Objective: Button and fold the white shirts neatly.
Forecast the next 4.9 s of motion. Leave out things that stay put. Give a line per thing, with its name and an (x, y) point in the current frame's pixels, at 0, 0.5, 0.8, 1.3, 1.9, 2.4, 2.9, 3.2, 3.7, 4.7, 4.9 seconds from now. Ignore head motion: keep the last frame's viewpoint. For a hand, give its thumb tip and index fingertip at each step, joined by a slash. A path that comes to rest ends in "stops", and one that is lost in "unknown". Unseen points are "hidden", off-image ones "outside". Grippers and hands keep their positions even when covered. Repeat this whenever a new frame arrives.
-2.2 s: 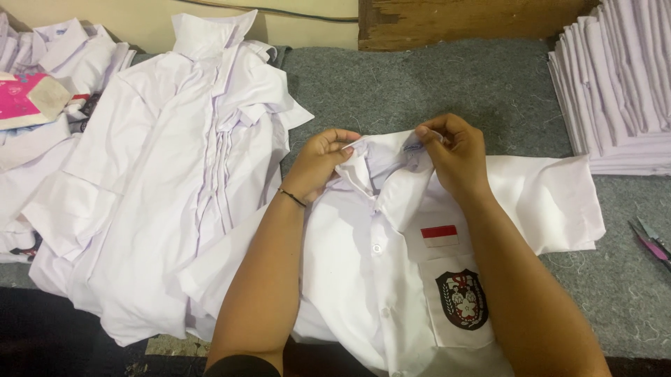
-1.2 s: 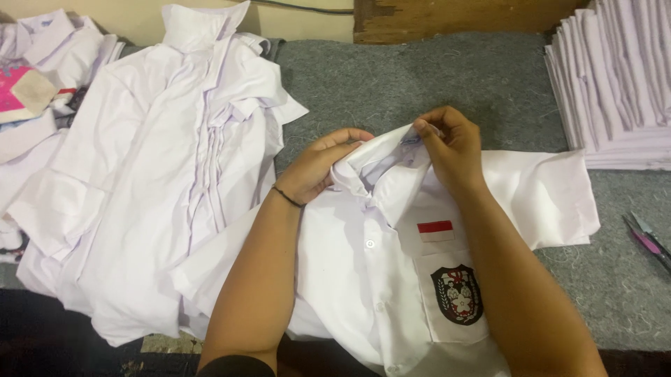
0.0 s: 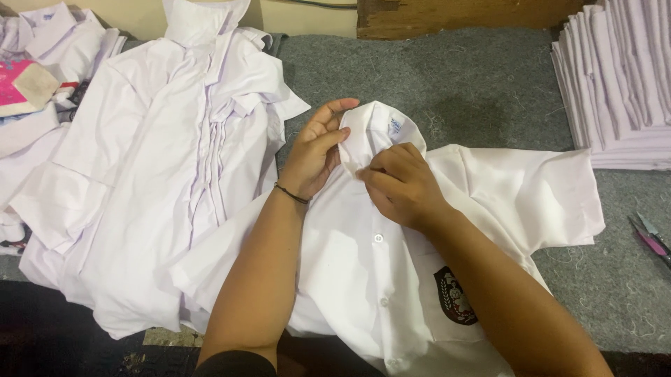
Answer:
left hand: (348, 130)/(354, 105) (351, 126)/(350, 100) (349, 125)/(348, 101) (349, 125)/(356, 110) (345, 134)/(354, 153) (329, 132)/(332, 153) (385, 162)/(388, 159) (406, 193)/(396, 157) (396, 185)/(383, 189) (357, 123)/(363, 126) (362, 123)/(364, 130)
right hand: (365, 173)/(363, 178) (374, 166)/(373, 182) (381, 175)/(372, 187) (363, 178)/(379, 174) (364, 182)/(373, 185) (374, 177)/(375, 181) (418, 164)/(397, 157) (428, 166)/(405, 160) (429, 155)/(423, 157) (409, 139)/(419, 105) (412, 134)/(421, 101)

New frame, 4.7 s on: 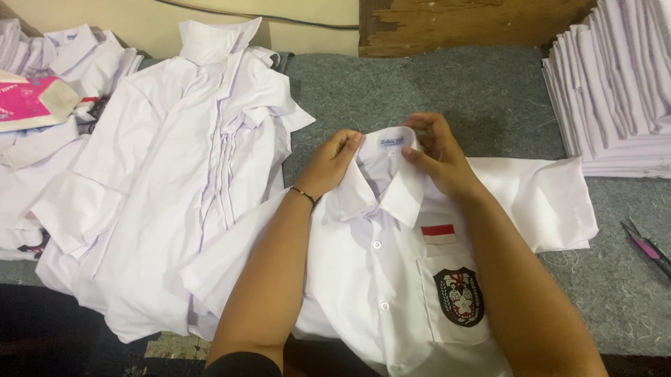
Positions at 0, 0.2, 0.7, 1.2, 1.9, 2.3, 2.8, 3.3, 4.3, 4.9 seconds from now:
white short-sleeved shirt with flag patch and pocket badge: (390, 254) (391, 254) (392, 255) (392, 253) (389, 255) (398, 258) (420, 293) (471, 299) (429, 271) (424, 270)
left hand: (356, 135)/(362, 139) (360, 136)/(362, 142) (368, 151)/(371, 135) (357, 153)/(362, 127) (347, 135)/(341, 111) (340, 173)/(332, 158) (259, 207)/(258, 209) (267, 175)/(258, 166) (439, 193)/(428, 194) (426, 193)/(421, 200)
right hand: (404, 150)/(413, 118) (407, 145)/(415, 115) (415, 142)/(413, 121) (418, 133)/(412, 126) (418, 130)/(398, 149) (441, 157)/(453, 164) (617, 207)/(625, 200) outside (445, 183)/(442, 186) (443, 159)/(444, 163)

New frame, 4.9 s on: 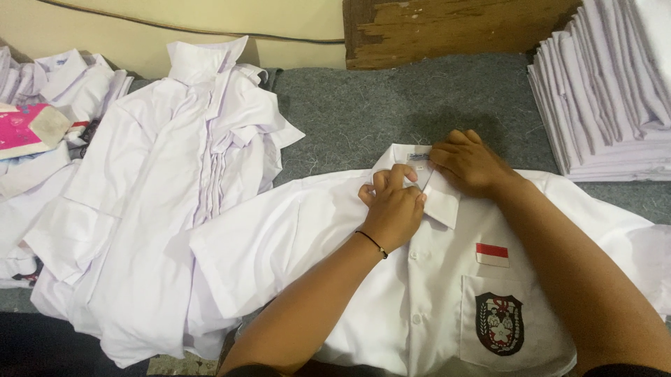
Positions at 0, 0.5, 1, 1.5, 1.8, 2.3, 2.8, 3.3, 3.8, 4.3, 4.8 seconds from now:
left hand: (421, 199)/(416, 206) (422, 194)/(418, 197) (417, 188)/(405, 188) (410, 155)/(389, 157) (401, 147)/(391, 144) (392, 155)/(390, 149) (381, 136)/(384, 138) (408, 151)/(398, 147) (410, 155)/(403, 149) (416, 156)/(409, 148) (390, 154)/(391, 153)
right hand: (436, 165)/(437, 169) (443, 161)/(443, 164) (414, 198)/(420, 204) (417, 197)/(422, 205) (418, 195)/(421, 203) (418, 195)/(423, 202) (418, 196)/(423, 203) (452, 147)/(467, 129) (429, 154)/(436, 147) (420, 158)/(424, 147) (415, 159)/(415, 151)

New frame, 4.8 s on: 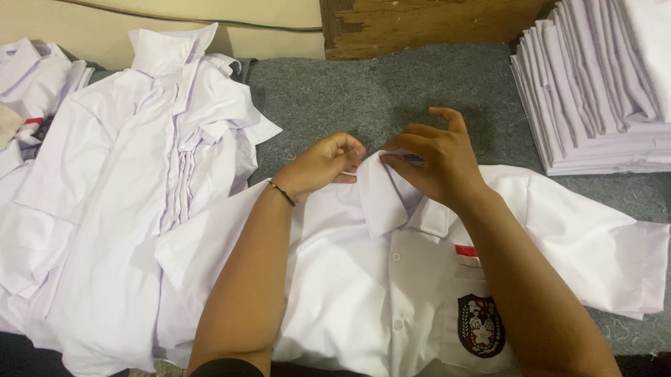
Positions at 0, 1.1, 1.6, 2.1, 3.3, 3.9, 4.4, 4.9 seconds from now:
left hand: (362, 153)/(364, 152) (388, 177)/(381, 150) (371, 165)/(375, 156) (365, 149)/(361, 145) (390, 142)/(389, 142) (400, 144)/(401, 128) (365, 162)/(355, 158) (376, 155)/(364, 138)
right hand: (386, 159)/(386, 151) (387, 160)/(387, 158) (389, 157)/(386, 154) (412, 148)/(411, 125) (431, 141)/(437, 134) (425, 159)/(435, 147) (423, 148)/(427, 144) (422, 147)/(434, 137)

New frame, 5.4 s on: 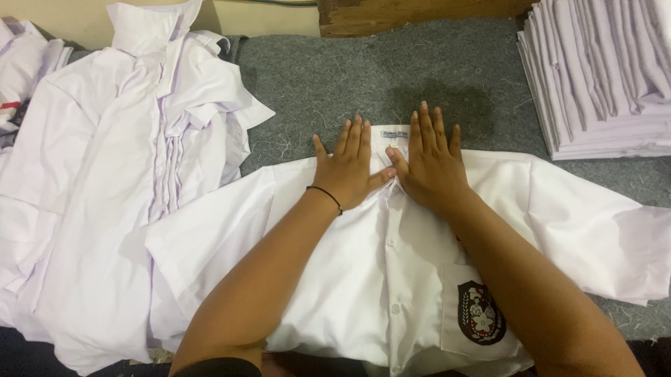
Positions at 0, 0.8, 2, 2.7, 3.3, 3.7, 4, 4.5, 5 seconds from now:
left hand: (393, 170)/(366, 125) (378, 169)/(368, 126) (380, 199)/(383, 148) (386, 198)/(384, 151) (394, 206)/(387, 151) (393, 204)/(388, 141) (392, 203)/(389, 136) (400, 206)/(387, 133) (386, 200)/(395, 139)
right hand: (385, 150)/(414, 118) (379, 159)/(383, 124) (397, 192)/(390, 184) (396, 185)/(395, 183) (397, 182)/(393, 178) (403, 208)/(388, 208) (405, 215)/(399, 221) (400, 210)/(392, 214) (402, 190)/(394, 185)

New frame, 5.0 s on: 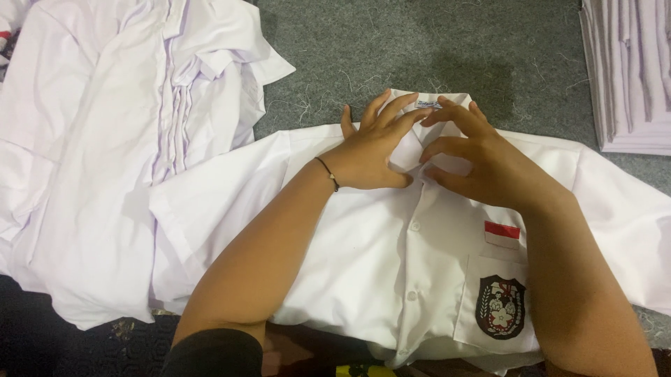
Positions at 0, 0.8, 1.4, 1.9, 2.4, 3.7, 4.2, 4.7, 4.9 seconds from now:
white short-sleeved shirt with flag patch and pocket badge: (420, 239) (422, 239) (422, 243) (423, 246) (422, 248) (413, 249) (396, 262) (373, 245) (376, 238)
left hand: (412, 181)/(430, 113) (423, 192)/(430, 110) (411, 146)/(398, 96) (400, 126)/(382, 100) (403, 106)/(396, 100) (375, 100)/(364, 107) (285, 144)/(266, 147) (235, 139)/(213, 147) (257, 145)/(258, 132)
right hand: (432, 172)/(425, 165) (428, 168)/(426, 154) (428, 147)/(460, 96) (427, 147)/(461, 92) (446, 126)/(475, 74) (468, 101)/(476, 120) (537, 174)/(548, 163) (594, 138)/(600, 144) (559, 157)/(569, 144)

